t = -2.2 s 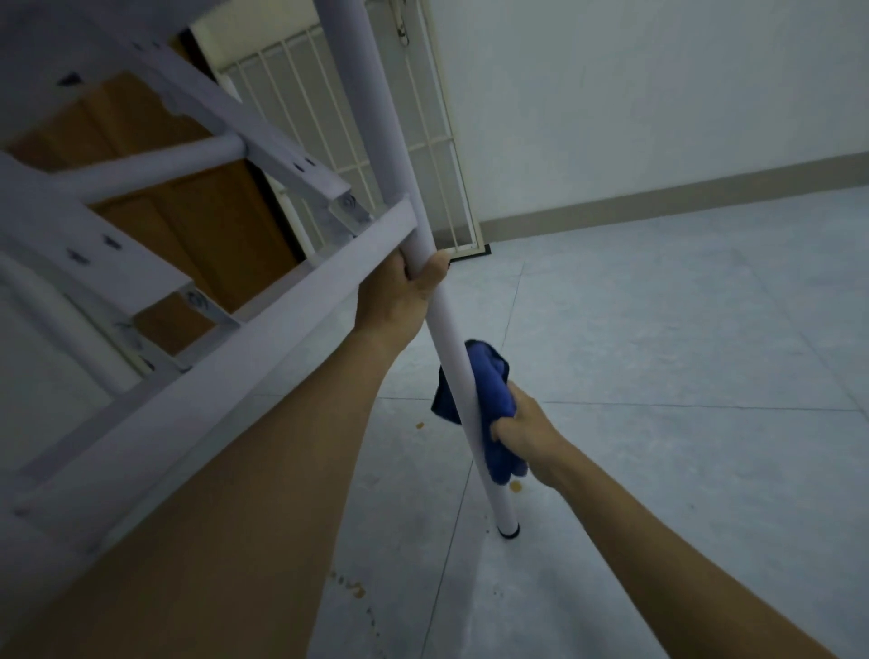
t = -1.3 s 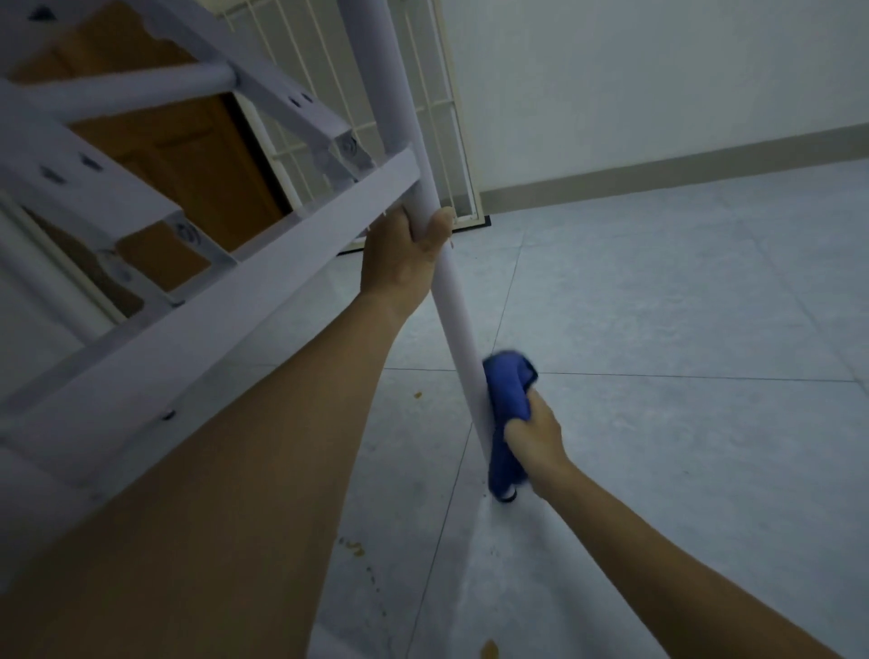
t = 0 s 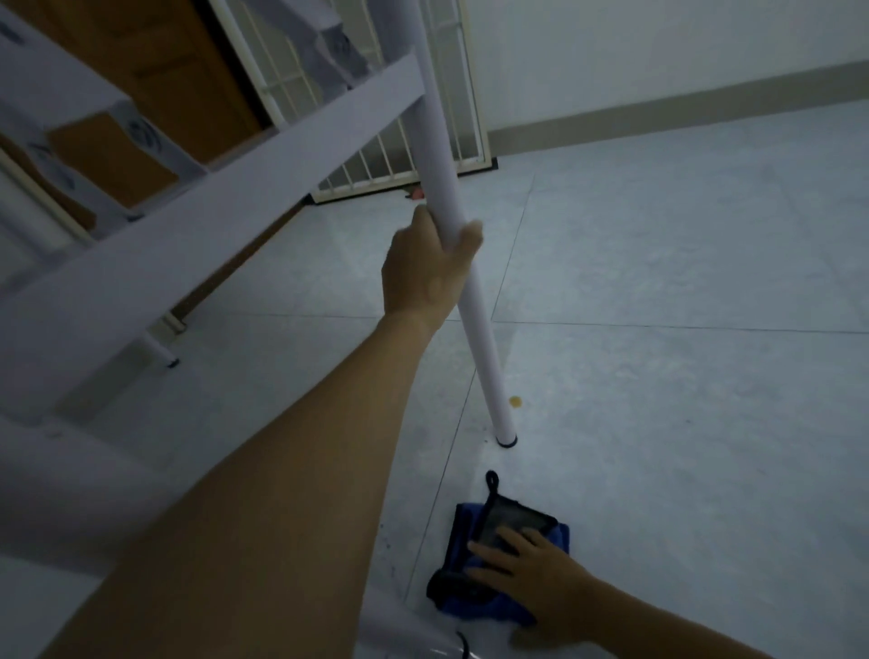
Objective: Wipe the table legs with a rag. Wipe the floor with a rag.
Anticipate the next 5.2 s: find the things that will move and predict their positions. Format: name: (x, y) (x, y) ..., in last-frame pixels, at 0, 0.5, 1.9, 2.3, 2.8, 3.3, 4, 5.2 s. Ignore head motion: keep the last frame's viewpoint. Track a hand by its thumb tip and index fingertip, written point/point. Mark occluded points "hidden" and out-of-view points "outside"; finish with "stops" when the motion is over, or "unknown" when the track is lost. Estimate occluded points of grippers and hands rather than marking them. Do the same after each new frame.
blue and grey rag: (494, 550) (473, 578) (543, 399) (511, 382) (537, 482) (438, 417) (460, 558) outside
left hand: (480, 216)/(454, 226) (489, 315)/(462, 305) (527, 484)/(483, 459) (527, 487)/(481, 460) (512, 557)/(459, 528) (511, 558)/(459, 529) outside/(500, 656) outside
right hand: (512, 633)/(473, 572) outside/(466, 613) (533, 432)/(525, 402) (505, 413)/(500, 385) (547, 524)/(530, 491) (442, 442)/(437, 411) (490, 608)/(467, 575) outside

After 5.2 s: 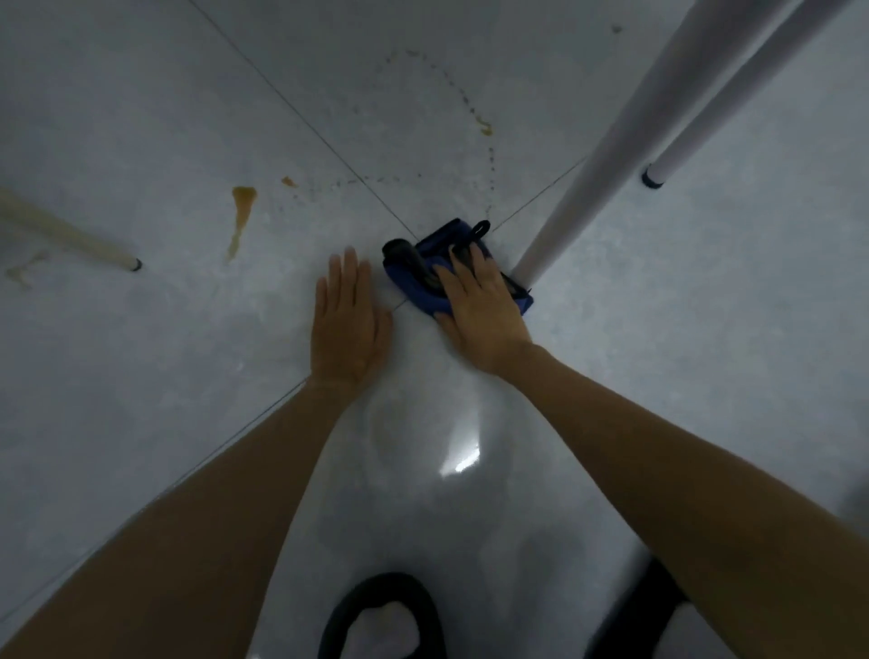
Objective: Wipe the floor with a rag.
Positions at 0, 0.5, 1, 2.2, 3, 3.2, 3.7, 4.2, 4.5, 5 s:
blue and grey rag: (448, 269) (477, 293) (489, 176) (303, 176) (502, 103) (455, 56) (382, 115) (461, 162) (367, 239) (330, 204)
left hand: (380, 302)/(357, 262) (385, 293)/(361, 251) (370, 274)/(341, 235) (373, 291)/(343, 246) (352, 160)/(314, 129) (351, 160)/(307, 125) (351, 160)/(306, 126) (336, 184)/(300, 150) (257, 276)/(211, 244) (136, 399)/(82, 387)
right hand: (439, 312)/(445, 269) (468, 338)/(478, 296) (457, 195)/(492, 163) (313, 209)/(303, 187) (470, 107)/(502, 89) (433, 71)/(457, 46) (376, 148)/(375, 125) (439, 191)/(455, 157) (355, 286)/(360, 255) (313, 233)/(323, 197)

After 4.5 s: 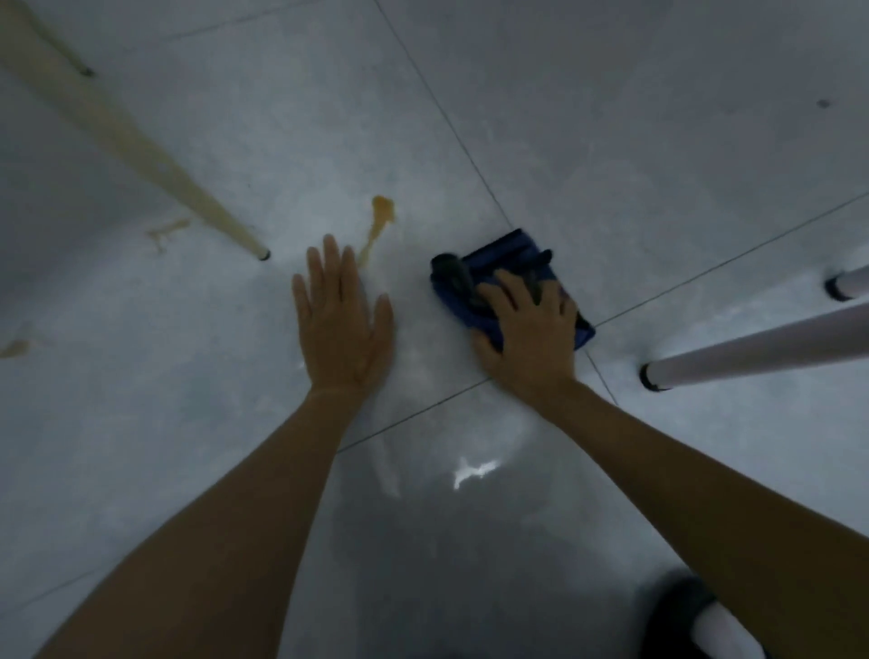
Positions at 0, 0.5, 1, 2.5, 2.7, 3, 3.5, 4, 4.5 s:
blue and grey rag: (502, 283) (469, 235) (372, 200) (148, 261) (196, 201) (83, 269) outside outside outside
left hand: (379, 296)/(342, 251) (235, 397)/(186, 367) (236, 393)/(184, 363) (6, 411)/outside (3, 411)/outside outside outside stops
right hand: (477, 332)/(486, 296) (444, 261)/(462, 225) (358, 233)/(366, 202) (146, 301)/(146, 248) (167, 233)/(191, 189) (89, 313)/(80, 269) outside outside (32, 338)/(1, 313)

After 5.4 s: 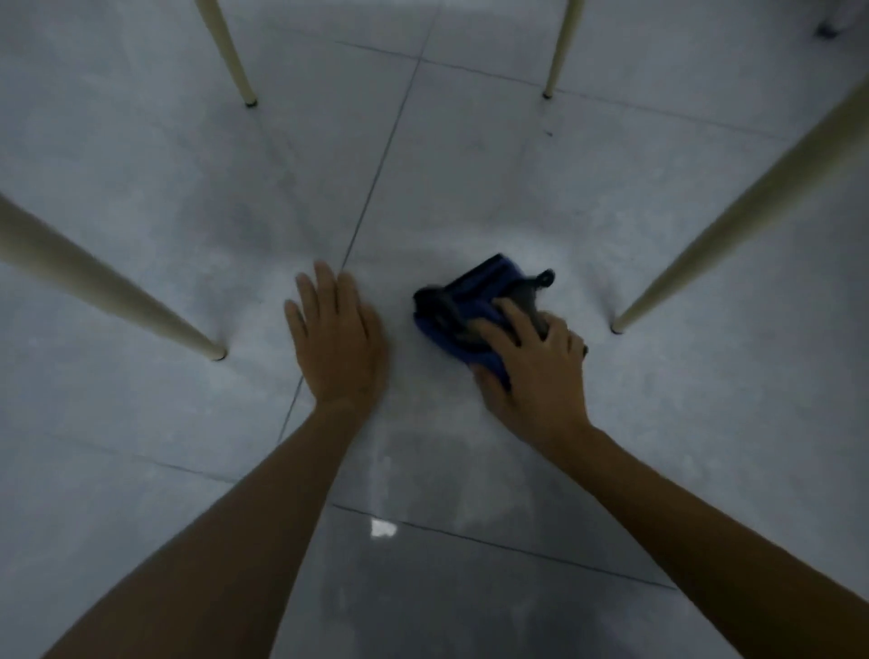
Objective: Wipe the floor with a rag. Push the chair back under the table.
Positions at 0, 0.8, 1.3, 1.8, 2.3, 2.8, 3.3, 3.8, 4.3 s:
blue and grey rag: (486, 312) (669, 262) (826, 231) (727, 376) outside hidden hidden hidden hidden
left hand: (359, 305)/(340, 279) (544, 331)/(513, 282) (556, 327)/(514, 281) (556, 340)/(514, 300) outside/(678, 380) unknown
right hand: (482, 364)/(480, 324) (643, 296)/(641, 266) (793, 249)/(830, 226) (702, 435)/(722, 380) outside unknown

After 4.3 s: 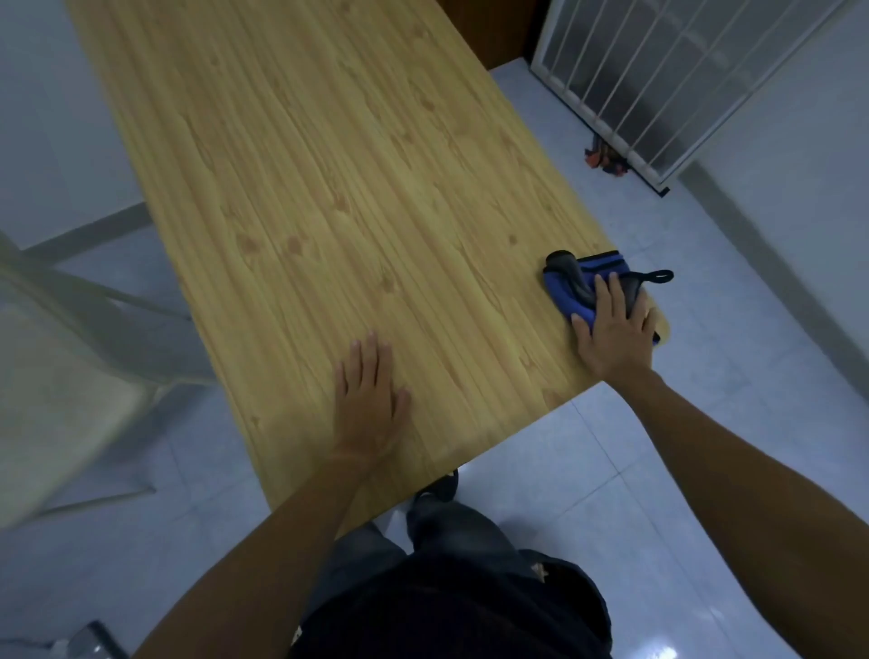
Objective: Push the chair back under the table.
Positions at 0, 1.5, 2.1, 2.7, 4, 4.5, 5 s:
cream padded chair: (61, 387) (61, 387) (61, 387) (52, 324) (18, 288) (79, 281) (111, 242)
left hand: (403, 386)/(379, 348) outside outside outside outside outside outside
right hand: (573, 313)/(603, 279) (24, 248)/(32, 182) outside outside outside outside outside

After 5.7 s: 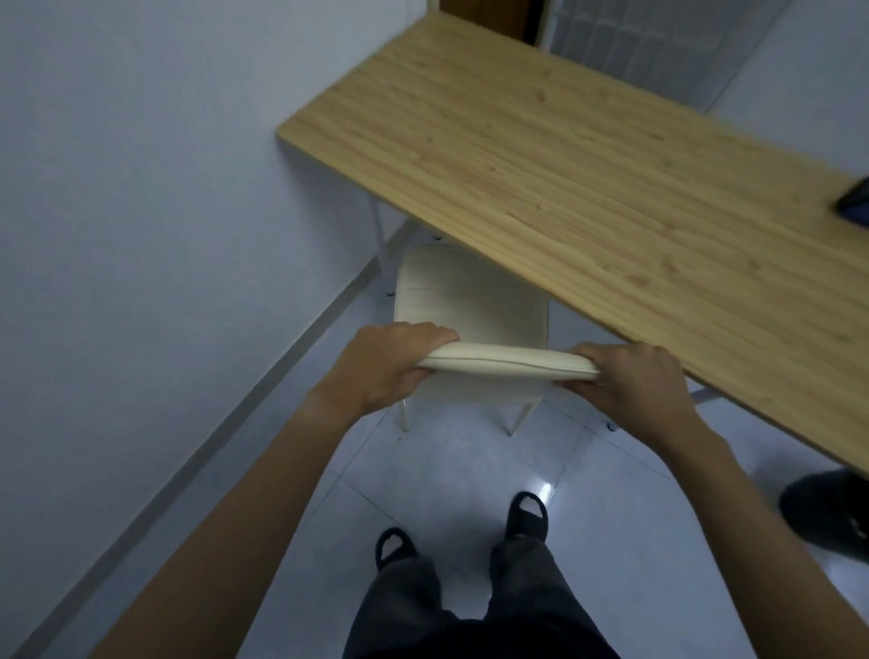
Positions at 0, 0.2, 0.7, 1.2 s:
cream padded chair: (475, 340) (487, 345) (517, 301) (515, 259)
left hand: (438, 369)/(457, 343) (441, 354)/(462, 336) (478, 273)/(494, 263) (479, 224)/(494, 213)
right hand: (561, 383)/(572, 364) (562, 398)/(578, 380) (570, 330)/(587, 311) (562, 268)/(582, 251)

